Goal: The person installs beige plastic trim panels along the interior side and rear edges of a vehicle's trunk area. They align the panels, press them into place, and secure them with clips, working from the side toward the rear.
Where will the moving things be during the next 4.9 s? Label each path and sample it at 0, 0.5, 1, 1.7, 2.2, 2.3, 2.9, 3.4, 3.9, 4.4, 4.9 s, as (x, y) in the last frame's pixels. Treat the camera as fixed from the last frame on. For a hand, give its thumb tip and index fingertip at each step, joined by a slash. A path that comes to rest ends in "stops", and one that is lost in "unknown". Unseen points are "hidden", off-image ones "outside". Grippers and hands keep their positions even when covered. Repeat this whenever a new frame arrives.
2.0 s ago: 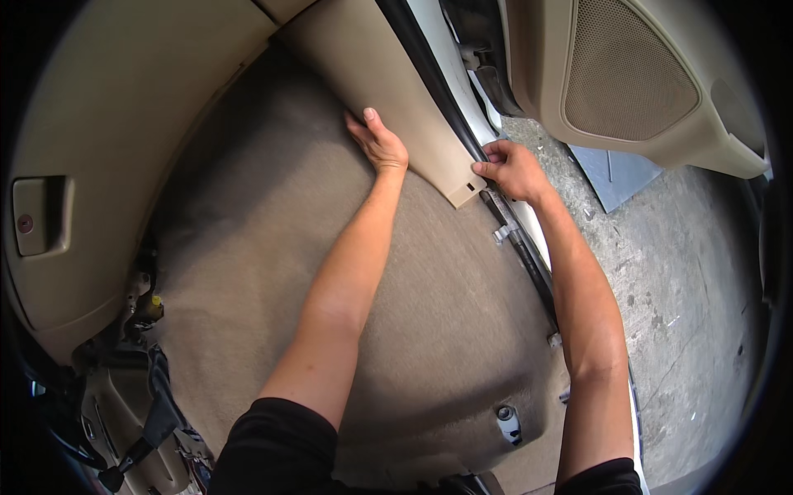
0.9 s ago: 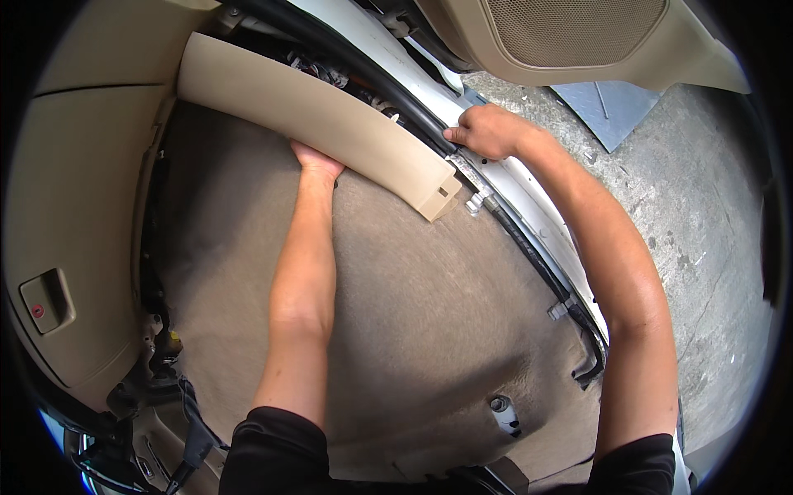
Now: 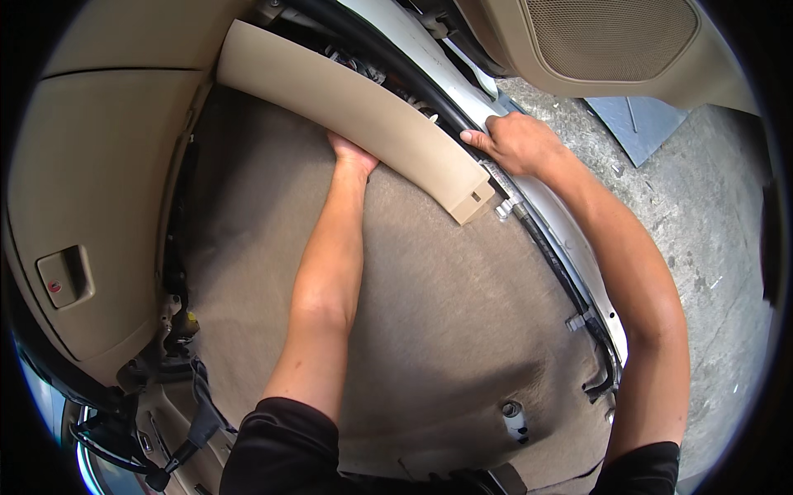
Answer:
smooth beige kick panel trim: (357, 111) (369, 108) (372, 107) (381, 103) (382, 97) (388, 100) (367, 84) (355, 87) (355, 86) (352, 87) (350, 90)
black rubber door seal: (390, 59) (408, 73) (402, 58) (574, 60) (457, 77) stops
left hand: (328, 104)/(360, 90) (328, 104)/(365, 90) (334, 102)/(370, 88) (336, 103)/(365, 93) (324, 113)/(354, 107) (326, 112)/(358, 106) (323, 102)/(346, 82) (355, 101)/(312, 98) (347, 93)/(314, 85) (294, 100)/(318, 77) (298, 96)/(332, 90)
right hand: (462, 135)/(500, 142) (468, 116)/(487, 111) (466, 130)/(475, 115) (649, 236)/(667, 225) (447, 202)/(478, 148) (453, 205)/(481, 145) (441, 178)/(473, 130) (436, 183)/(455, 134) (437, 176)/(454, 135) (440, 179)/(463, 150) (440, 183)/(464, 153)

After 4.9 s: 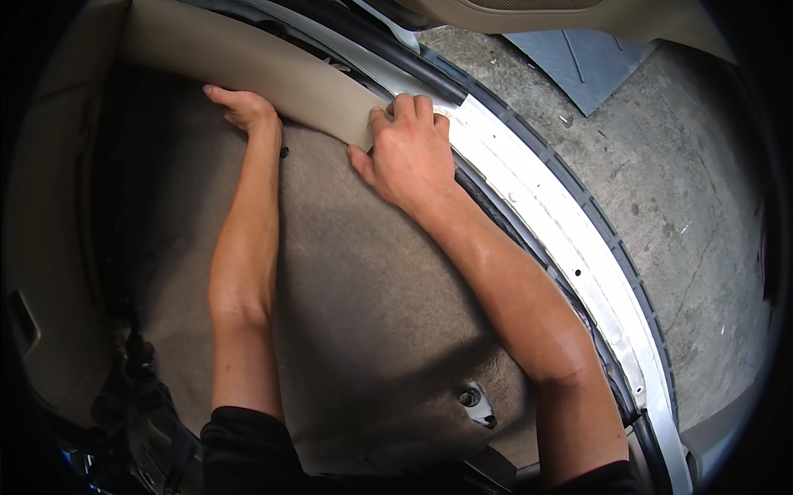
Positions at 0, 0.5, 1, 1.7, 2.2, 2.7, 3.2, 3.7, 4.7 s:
smooth beige kick panel trim: (254, 68) (269, 63) (261, 58) (270, 52) (261, 69) (264, 66) (265, 56) (276, 43) (267, 14)
left hand: (204, 86)/(244, 74) (212, 83)/(240, 63) (226, 85)/(246, 70) (146, 46)/(179, 15) (192, 90)/(218, 59) (199, 74)/(218, 48) (244, 72)/(230, 74) (312, 63)/(237, 73) (273, 5)/(170, 24)
right hand: (359, 150)/(384, 114) (369, 148)/(397, 123) (366, 141)/(387, 95) (367, 139)/(397, 94) (356, 145)/(377, 98) (363, 147)/(381, 101) (357, 137)/(387, 84) (329, 107)/(378, 66) (349, 101)/(394, 57)

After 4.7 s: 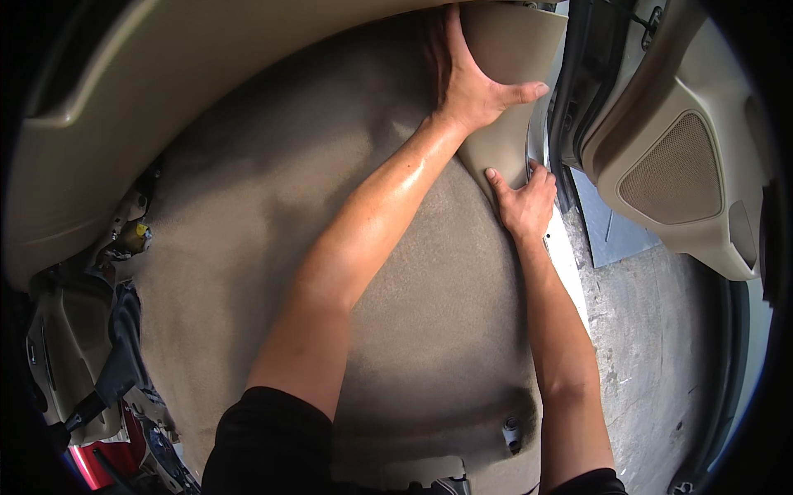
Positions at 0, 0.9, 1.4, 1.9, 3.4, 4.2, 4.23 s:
smooth beige kick panel trim: (511, 74) (574, 122) (560, 119) (494, 84) (554, 132) (587, 123) (585, 121)
left hand: (543, 91)/(465, 3) (474, 17)/outside (467, 7)/outside (524, 118)/(434, 61) (380, 58)/(376, 64) (455, 104)/(415, 117) (457, 104)/(417, 116)
right hand: (491, 173)/(534, 166) (486, 171)/(522, 164) (487, 171)/(522, 165) (492, 169)/(536, 161) (502, 200)/(526, 166) (509, 203)/(516, 179) (508, 202)/(515, 178)

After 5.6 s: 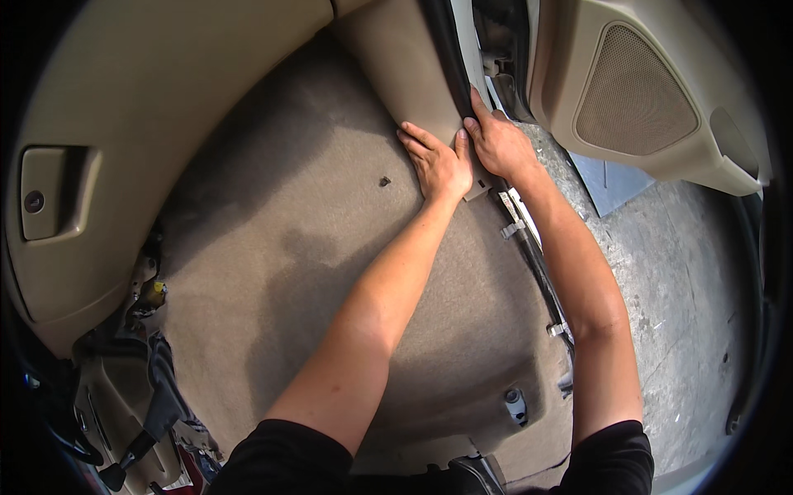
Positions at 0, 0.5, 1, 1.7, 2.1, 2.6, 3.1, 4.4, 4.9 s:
smooth beige kick panel trim: hidden (419, 101) (416, 74) (419, 46) stops
black rubber door seal: (449, 62) (460, 93) (454, 64) outside hidden hidden hidden (437, 45) (455, 75)
right hand: (470, 120)/(474, 86) (473, 125)/(490, 137) (490, 117)/(496, 112) outside unknown

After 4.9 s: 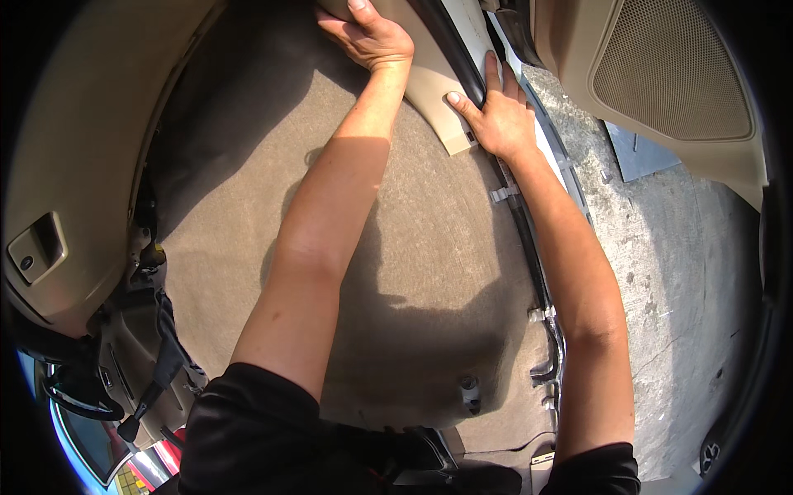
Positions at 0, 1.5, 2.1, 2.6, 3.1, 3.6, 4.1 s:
left hand: outside/(316, 9) (343, 53)/(338, 47) outside outside outside outside outside
right hand: (447, 91)/(494, 51) (491, 96)/(522, 62) (481, 102)/(519, 66) (478, 102)/(516, 67) (477, 105)/(515, 68) (473, 106)/(512, 69) (466, 111)/(503, 69)

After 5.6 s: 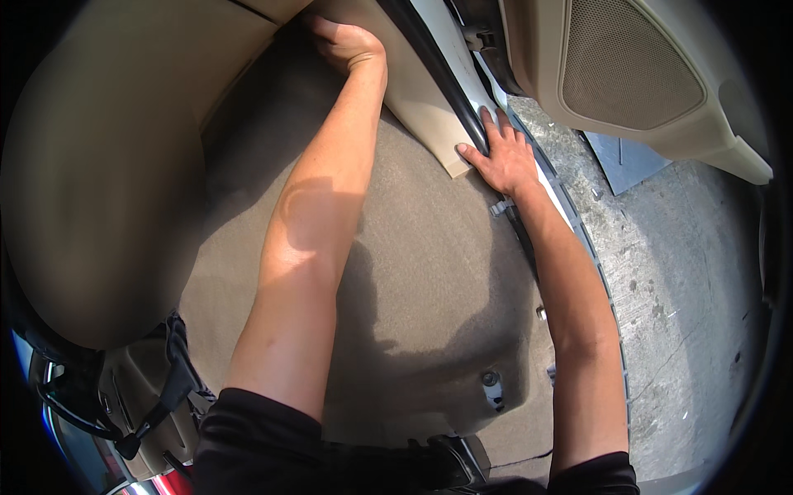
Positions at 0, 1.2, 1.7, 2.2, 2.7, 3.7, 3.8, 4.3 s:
left hand: (303, 19)/(321, 22) (441, 430)/(458, 376) (400, 369)/(410, 323) (397, 455)/(388, 436) (424, 488)/(427, 469) unknown
right hand: (459, 151)/(486, 113) outside outside outside outside unknown

